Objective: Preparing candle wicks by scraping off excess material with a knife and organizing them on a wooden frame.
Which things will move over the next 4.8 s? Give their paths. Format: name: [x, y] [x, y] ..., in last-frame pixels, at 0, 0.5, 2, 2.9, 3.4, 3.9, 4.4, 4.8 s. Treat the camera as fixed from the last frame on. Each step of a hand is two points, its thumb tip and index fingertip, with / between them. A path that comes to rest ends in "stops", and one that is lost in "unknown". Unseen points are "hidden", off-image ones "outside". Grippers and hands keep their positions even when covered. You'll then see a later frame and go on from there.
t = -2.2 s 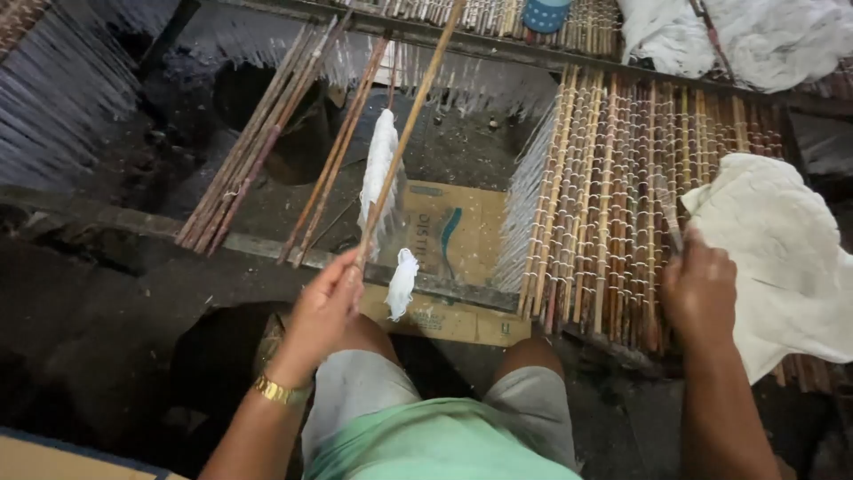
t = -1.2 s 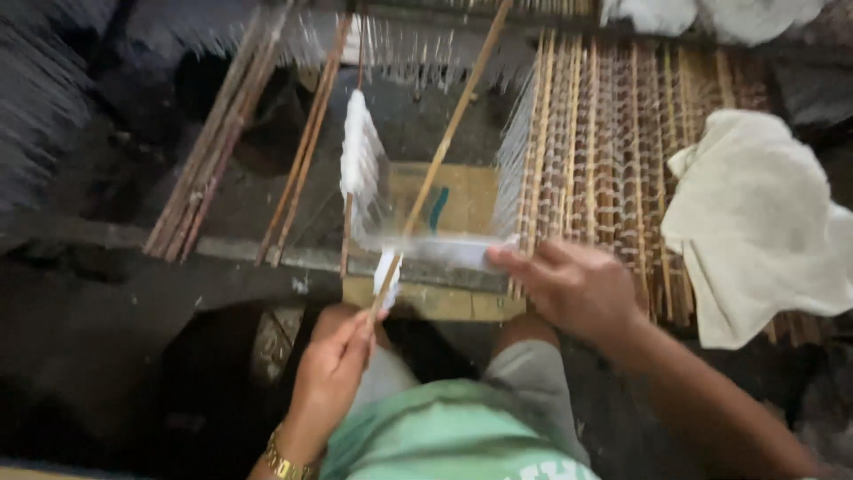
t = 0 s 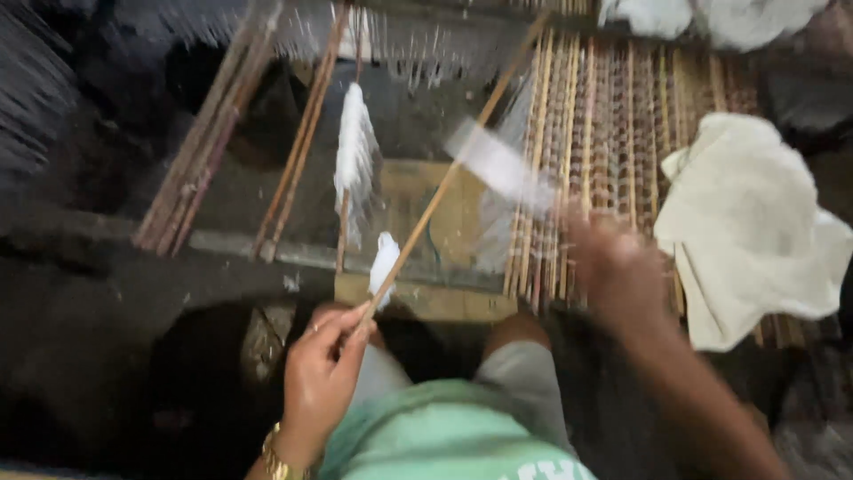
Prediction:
kitchen knife with dark wooden handle: [540, 195] [557, 180] [674, 201] [675, 208] [606, 216] [474, 272] [536, 171] [489, 217]
light tan wooden stick: [453, 171] [466, 161] [271, 95] [288, 148] stops
reddish-brown wooden stick: hidden hidden hidden [217, 121] [309, 210] [400, 242] [388, 266] [391, 270]
left hand: [364, 328]/[372, 311] [361, 323]/[376, 323] [246, 187]/[253, 168] [208, 169]/[191, 171] [331, 247]/[349, 211] [380, 309]/[398, 291] [367, 339]/[384, 316] [374, 337]/[385, 314]
right hand: [588, 232]/[578, 207] [594, 227]/[580, 196] [688, 242]/[687, 214] [694, 260]/[697, 228] [589, 251]/[612, 192] [505, 292]/[477, 268] [552, 193]/[541, 169] [492, 228]/[480, 211]

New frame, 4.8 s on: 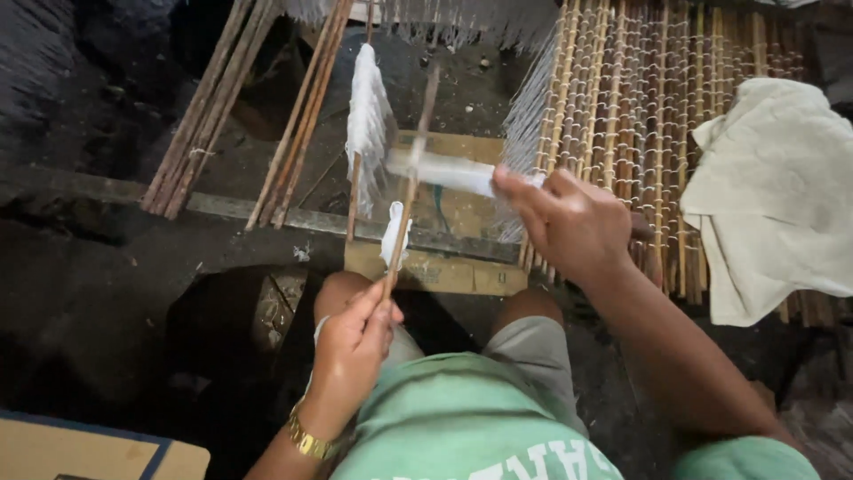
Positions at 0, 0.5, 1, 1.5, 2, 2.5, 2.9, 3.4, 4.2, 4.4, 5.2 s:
kitchen knife with dark wooden handle: [507, 181] [503, 204] [501, 227] [555, 113] [485, 200] [493, 237] [513, 230] [509, 208] [550, 188] [529, 222] [530, 234]
reddish-brown wooden stick: [401, 237] [401, 245] [396, 248] [388, 257] [377, 241] [401, 253] [406, 259] [411, 253] [405, 256] [420, 254] [412, 234]
left hand: [384, 305]/[395, 282] [382, 314]/[394, 283] [377, 312]/[392, 289] [368, 324]/[380, 302] [365, 308]/[372, 280] [382, 306]/[398, 290] [392, 308]/[402, 289] [397, 298]/[412, 299] [392, 302]/[404, 287] [401, 304]/[419, 300] [397, 288]/[411, 303]
right hand: [509, 194]/[496, 175] [507, 219]/[496, 199] [509, 234]/[489, 215] [571, 133]/[591, 158] [476, 211]/[467, 185] [489, 238]/[478, 219] [516, 238]/[530, 250] [560, 234]/[532, 205] [554, 197]/[620, 224] [514, 235]/[519, 212] [520, 243]/[512, 217]

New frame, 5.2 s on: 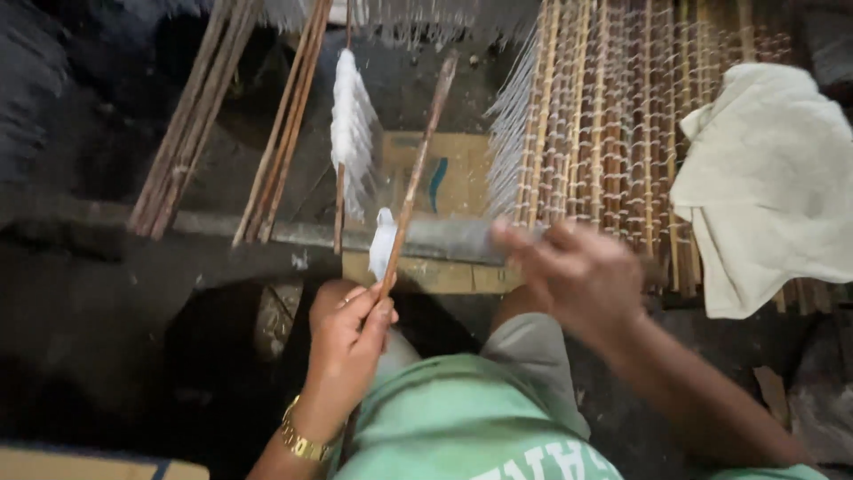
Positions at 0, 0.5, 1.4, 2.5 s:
kitchen knife with dark wooden handle: [513, 243] [517, 209] [533, 168] [568, 147]
reddish-brown wooden stick: [397, 247] [398, 246] [403, 260] [333, 258]
left hand: [385, 302]/[400, 316] [387, 305]/[398, 280] [396, 312]/[396, 286] [340, 317]/[346, 325]
right hand: [504, 253]/[495, 227] [528, 217]/[521, 191] [550, 190]/[566, 145] [593, 187]/[587, 146]

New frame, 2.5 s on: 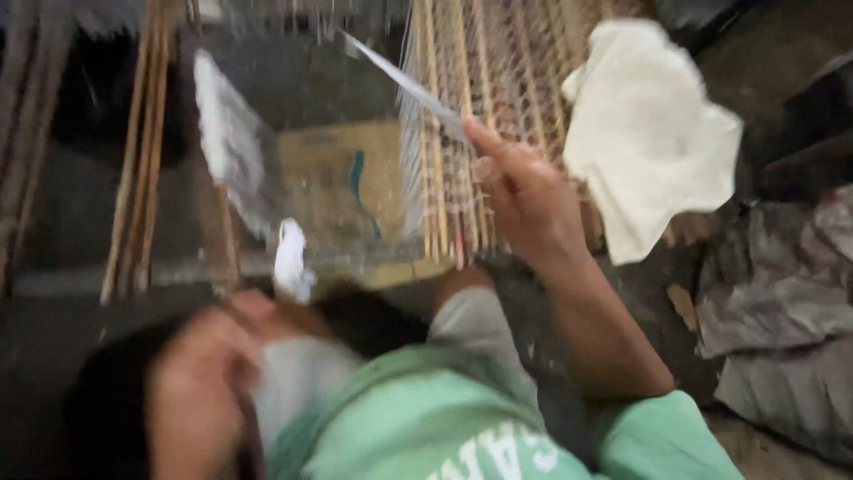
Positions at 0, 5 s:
right hand: [487, 165]/[475, 123] [455, 159]/[447, 174]

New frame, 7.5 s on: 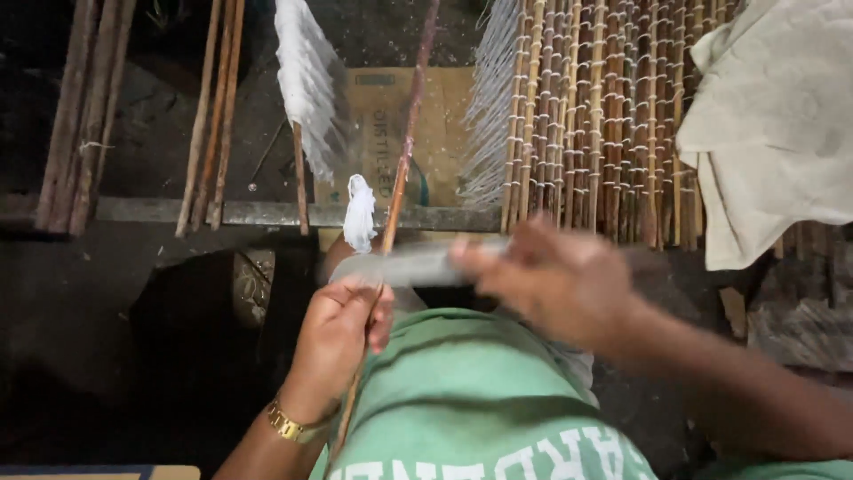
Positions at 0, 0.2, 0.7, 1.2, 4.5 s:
kitchen knife with dark wooden handle: [493, 257] [549, 134] [499, 220] [516, 124] [493, 182]
reddish-brown wooden stick: [392, 224] [414, 226] [395, 220] [391, 234] [341, 197]
left hand: [378, 277]/[398, 283] [393, 292]/[422, 280] [378, 289]/[395, 315] [377, 306]/[391, 279] [321, 302]/[341, 270]
right hand: [528, 218]/[527, 227] [540, 154]/[526, 121] [503, 225]/[470, 194] [554, 168]/[507, 129] [546, 133]/[461, 185]

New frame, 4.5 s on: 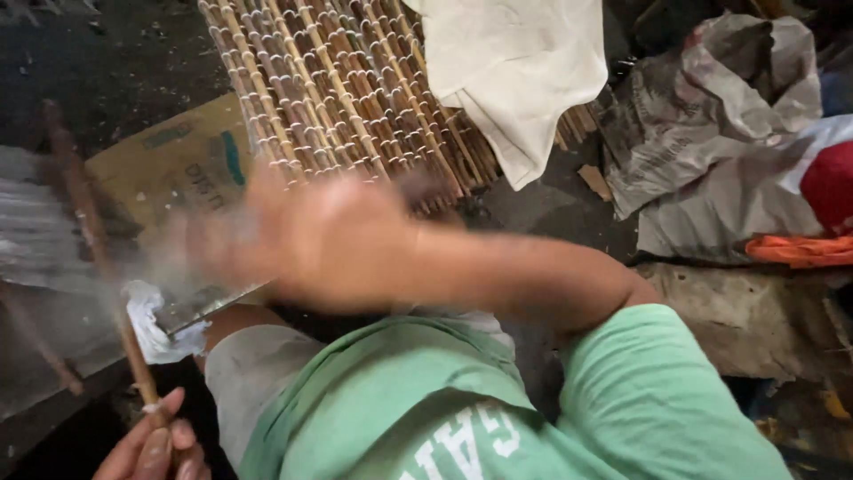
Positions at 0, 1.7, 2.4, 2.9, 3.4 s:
kitchen knife with dark wooden handle: [267, 227] [286, 294] [291, 292] [260, 202] [290, 318]
reddish-brown wooden stick: [123, 320] [172, 318] [181, 325] [203, 331] [198, 326]
left hand: [162, 445]/[176, 392] [178, 415]/[223, 384] [211, 401]/[220, 396] [204, 417]/[229, 375] [219, 406]/[233, 396]
right hand: [270, 162]/[250, 238] [316, 297]/[250, 289] [317, 286]/[259, 270] [282, 203]/[249, 179] [293, 311]/[246, 315]

